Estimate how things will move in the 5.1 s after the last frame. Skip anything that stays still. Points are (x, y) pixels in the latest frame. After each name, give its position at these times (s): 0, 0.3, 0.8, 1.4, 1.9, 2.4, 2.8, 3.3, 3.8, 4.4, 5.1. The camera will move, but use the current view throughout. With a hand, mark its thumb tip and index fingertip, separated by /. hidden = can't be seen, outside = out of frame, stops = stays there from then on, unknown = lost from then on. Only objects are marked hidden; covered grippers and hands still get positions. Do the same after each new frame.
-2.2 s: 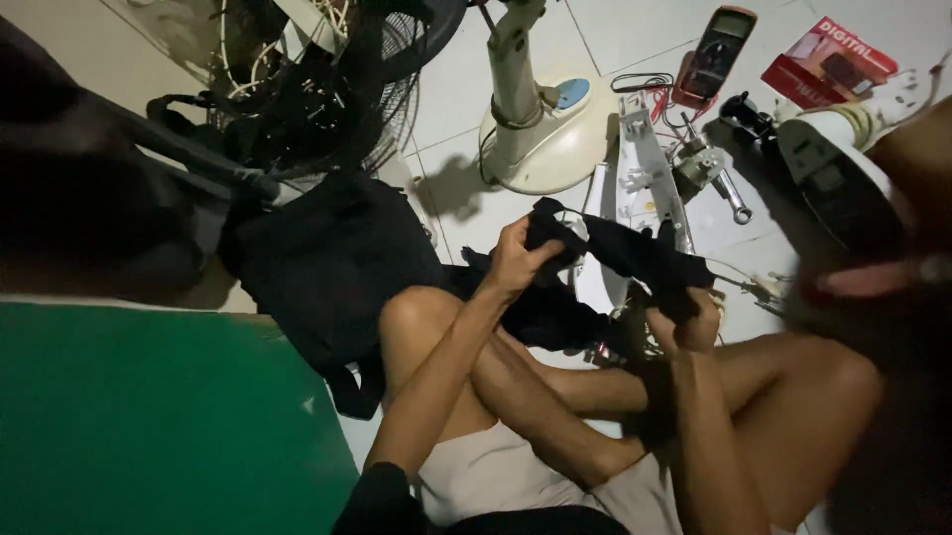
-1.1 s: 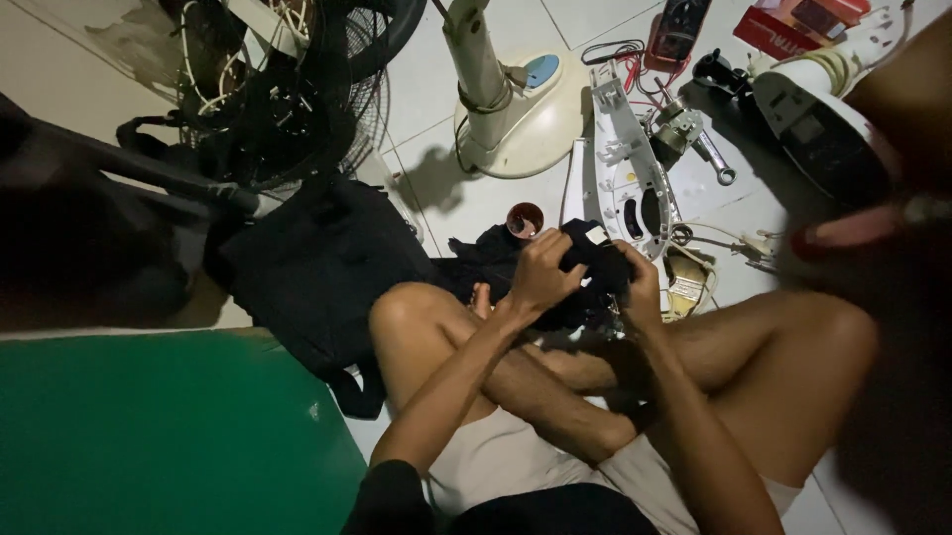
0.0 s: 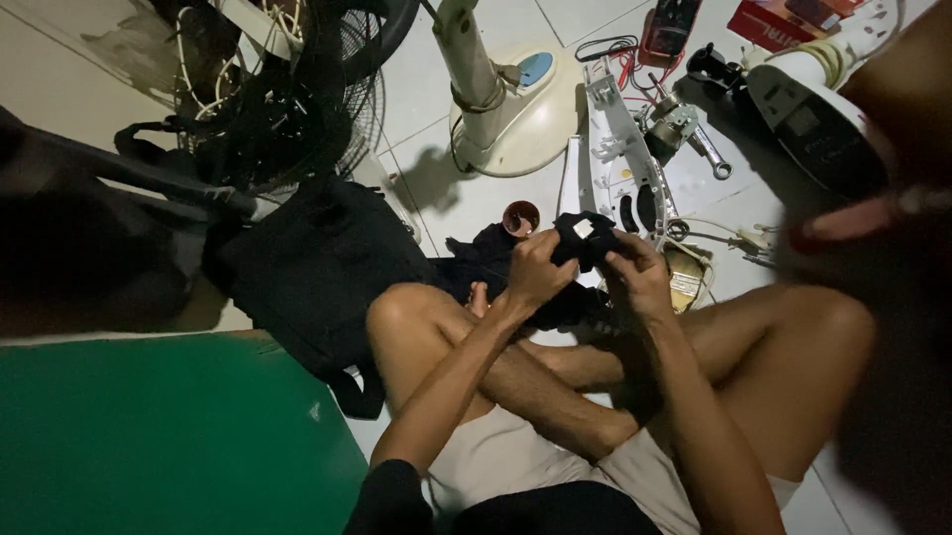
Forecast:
black cleaning rag: (586, 245) (582, 251) (579, 252) (574, 252) (576, 254) (594, 254) (591, 254) (583, 256) (583, 258) (590, 265) (593, 259)
small white plastic fan part: (583, 230) (588, 236) (587, 238) (586, 243) (584, 244) (581, 240) (577, 235) (588, 240) (583, 245) (593, 255) (594, 247)
left hand: (576, 253)/(563, 247) (574, 258)/(567, 253) (574, 258)/(564, 261) (572, 262)/(560, 260) (587, 271)/(551, 263) (570, 249)/(553, 257) (571, 248)/(562, 247) (569, 250)/(567, 262) (570, 251)/(568, 265) (582, 276)/(561, 281) (585, 270)/(568, 269)
right hand: (603, 259)/(610, 237) (591, 261)/(606, 243) (610, 238)/(599, 267) (608, 227)/(585, 238) (621, 222)/(592, 243) (626, 250)/(617, 233) (600, 260)/(605, 251) (608, 255)/(609, 257) (585, 262)/(594, 254) (600, 266)/(606, 252) (594, 282)/(602, 262)

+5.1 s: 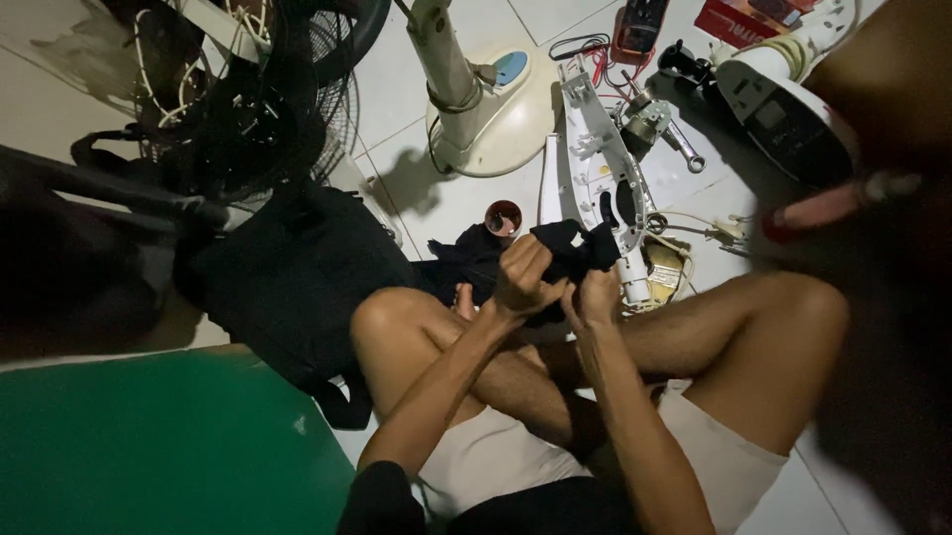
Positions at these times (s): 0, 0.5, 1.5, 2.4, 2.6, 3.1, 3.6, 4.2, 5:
black cleaning rag: (577, 251) (580, 249) (596, 248) (578, 247) (578, 247) (582, 247) (594, 253) (600, 251) (588, 241)
small white plastic fan part: (577, 239) (580, 239) (564, 221) hidden hidden hidden hidden hidden hidden
left hand: (569, 261)/(553, 261) (575, 255)/(558, 257) (557, 245)/(555, 242) (566, 249)/(557, 257) (570, 251)/(562, 246) (569, 255)/(558, 256) (577, 269)/(580, 269) (583, 272)/(578, 273) (574, 267)/(554, 223)
right hand: (578, 274)/(586, 254) (597, 244)/(597, 243) (593, 278)/(599, 259) (572, 259)/(568, 266) (583, 257)/(575, 262) (594, 252)/(587, 268) (585, 237)/(585, 263) (615, 254)/(606, 238) (667, 267)/(642, 247)

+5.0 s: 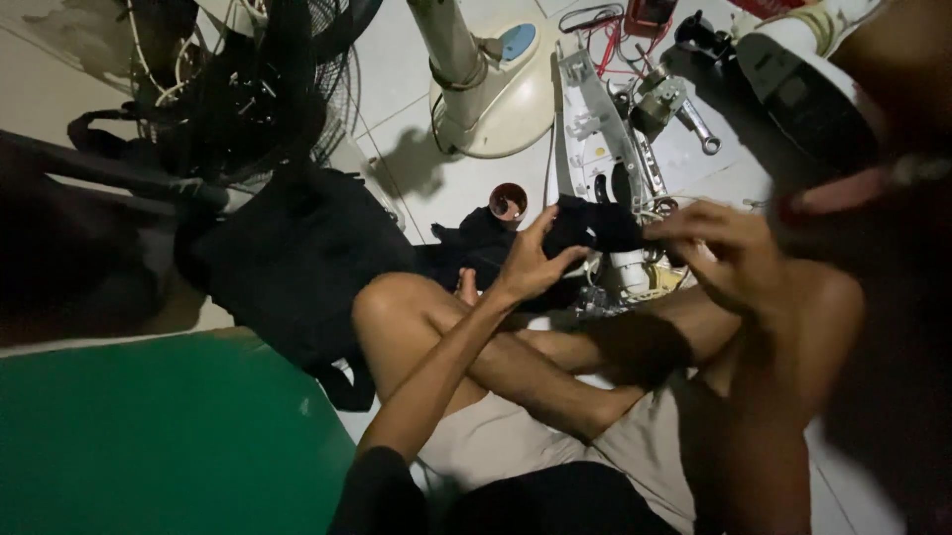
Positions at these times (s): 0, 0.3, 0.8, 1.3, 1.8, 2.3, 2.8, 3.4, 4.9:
black cleaning rag: (595, 226) (596, 223) (572, 219) (529, 226) (537, 211) (532, 231) (570, 259) (564, 259) (563, 250)
small white plastic fan part: hidden hidden (587, 241) (590, 247) (623, 235) (610, 253) (626, 236) (607, 244) (554, 206)
left hand: (581, 252)/(559, 207) (573, 249)/(567, 211) (575, 251)/(571, 209) (494, 197)/(507, 192) (499, 188)/(510, 184) (490, 209)/(502, 204) (553, 265)/(564, 247) (556, 259)/(562, 219) (544, 225)/(535, 223)
right hand: (677, 253)/(651, 233) (684, 284)/(668, 267) (583, 275)/(603, 238) (598, 270)/(611, 247) (623, 258)/(636, 241) (632, 261)/(630, 241) (619, 264)/(628, 252) (603, 273)/(614, 249) (620, 259)/(628, 250)

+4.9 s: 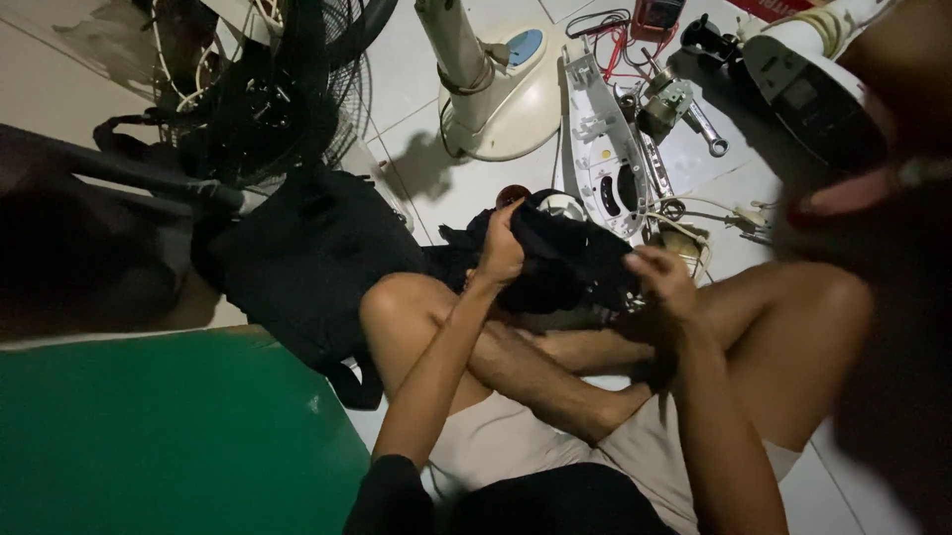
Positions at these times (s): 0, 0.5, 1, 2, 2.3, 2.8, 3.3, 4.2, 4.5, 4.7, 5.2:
black cleaning rag: (568, 250) (584, 249) (589, 257) (583, 265) (584, 266) (590, 252) (583, 257) (591, 275) (581, 276) (579, 270) (565, 275)
small white plastic fan part: (559, 207) (587, 226) (591, 238) (597, 241) (596, 241) (607, 246) (619, 251) (617, 251) (613, 261) (609, 254) (596, 275)
left hand: (549, 225)/(541, 223) (560, 249)/(575, 220) (562, 253)/(581, 222) (597, 257)/(592, 232) (593, 254)/(593, 231) (568, 244)/(574, 222) (586, 259)/(588, 226) (585, 257)/(591, 256) (562, 235)/(574, 238) (567, 254)/(583, 257) (580, 270)/(569, 267)
right hand: (625, 260)/(634, 251) (608, 260)/(611, 255) (605, 263)/(615, 252) (623, 232)/(595, 244) (622, 233)/(597, 239) (587, 255)/(594, 247) (609, 243)/(624, 220) (630, 231)/(617, 246) (638, 228)/(623, 247) (624, 218)/(611, 237) (616, 235)/(605, 253)

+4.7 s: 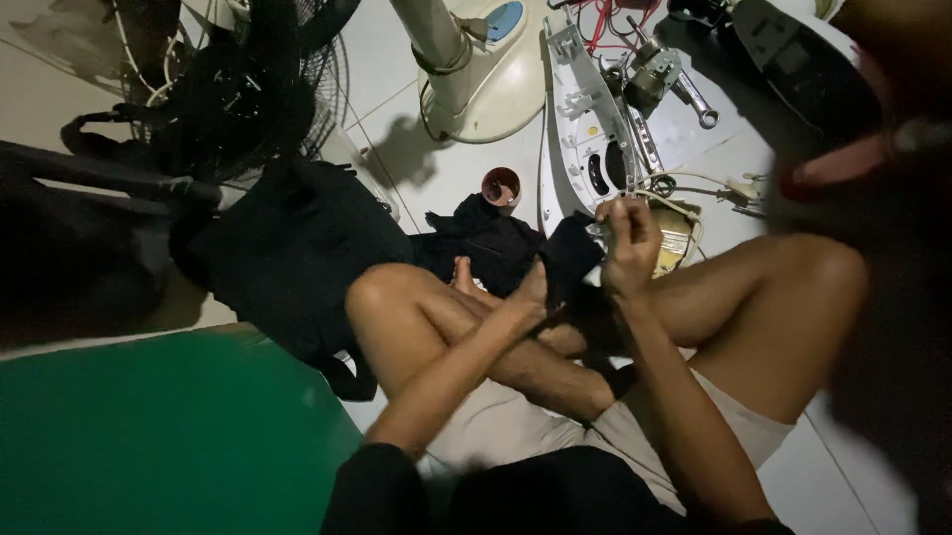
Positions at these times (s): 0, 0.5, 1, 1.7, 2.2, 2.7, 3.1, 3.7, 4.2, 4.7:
black cleaning rag: (570, 253) (555, 258) (567, 264) (570, 265) (567, 263) (569, 258) (564, 254) (558, 254) (555, 251) (546, 247)
small white plastic fan part: (599, 238) (586, 259) (598, 260) (600, 263) (598, 262) (603, 253) (598, 252) (587, 247) (581, 240) (577, 242)
left hand: (557, 237)/(574, 240) (571, 252)/(560, 249) (600, 299)/(585, 262) (576, 264)/(560, 269) (589, 265)/(565, 263) (596, 301)/(583, 260) (583, 257)/(575, 255) (570, 252)/(571, 258) (571, 251)/(563, 250) (561, 249)/(558, 244)
right hand: (615, 200)/(602, 220) (607, 217)/(595, 236) (636, 213)/(606, 231) (621, 218)/(597, 243) (627, 216)/(604, 240) (629, 219)/(603, 234) (622, 217)/(599, 241) (607, 213)/(586, 228) (602, 211)/(584, 218) (600, 213)/(579, 213)

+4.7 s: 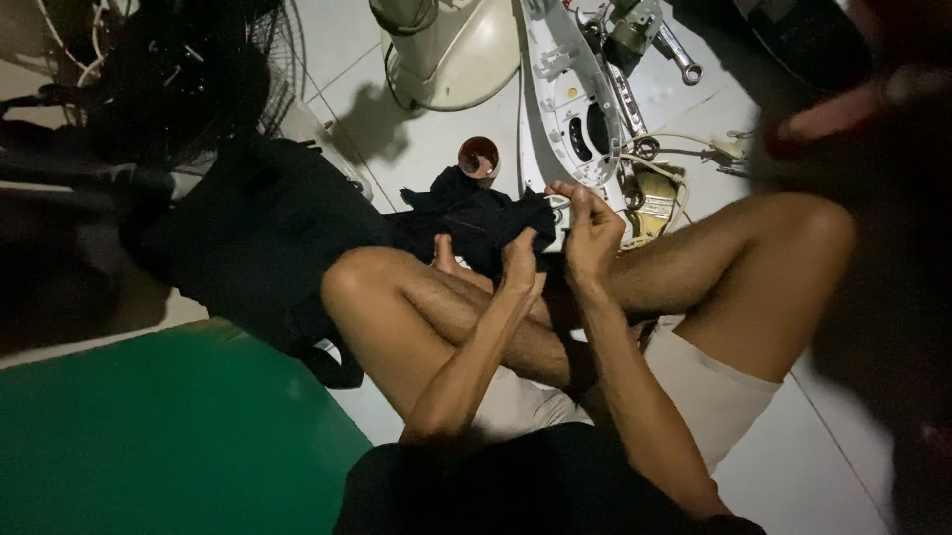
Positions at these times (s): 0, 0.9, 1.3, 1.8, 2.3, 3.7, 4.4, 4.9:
black cleaning rag: (527, 220) (522, 219) (530, 220) (534, 218) (538, 217) (588, 233) (556, 234) (554, 232)
left hand: (542, 222)/(538, 216) (529, 226)/(531, 225) (542, 228)/(544, 224) (549, 220)/(530, 222) (558, 227)/(552, 237) (529, 208)/(536, 222) (542, 228)/(533, 256) (539, 243)/(536, 241)
right hand: (582, 186)/(559, 187) (574, 188)/(557, 186) (585, 187)/(569, 188) (584, 188)/(567, 188) (578, 190)/(563, 185) (646, 224)/(643, 220) (586, 240)/(600, 210) (572, 241)/(581, 209)

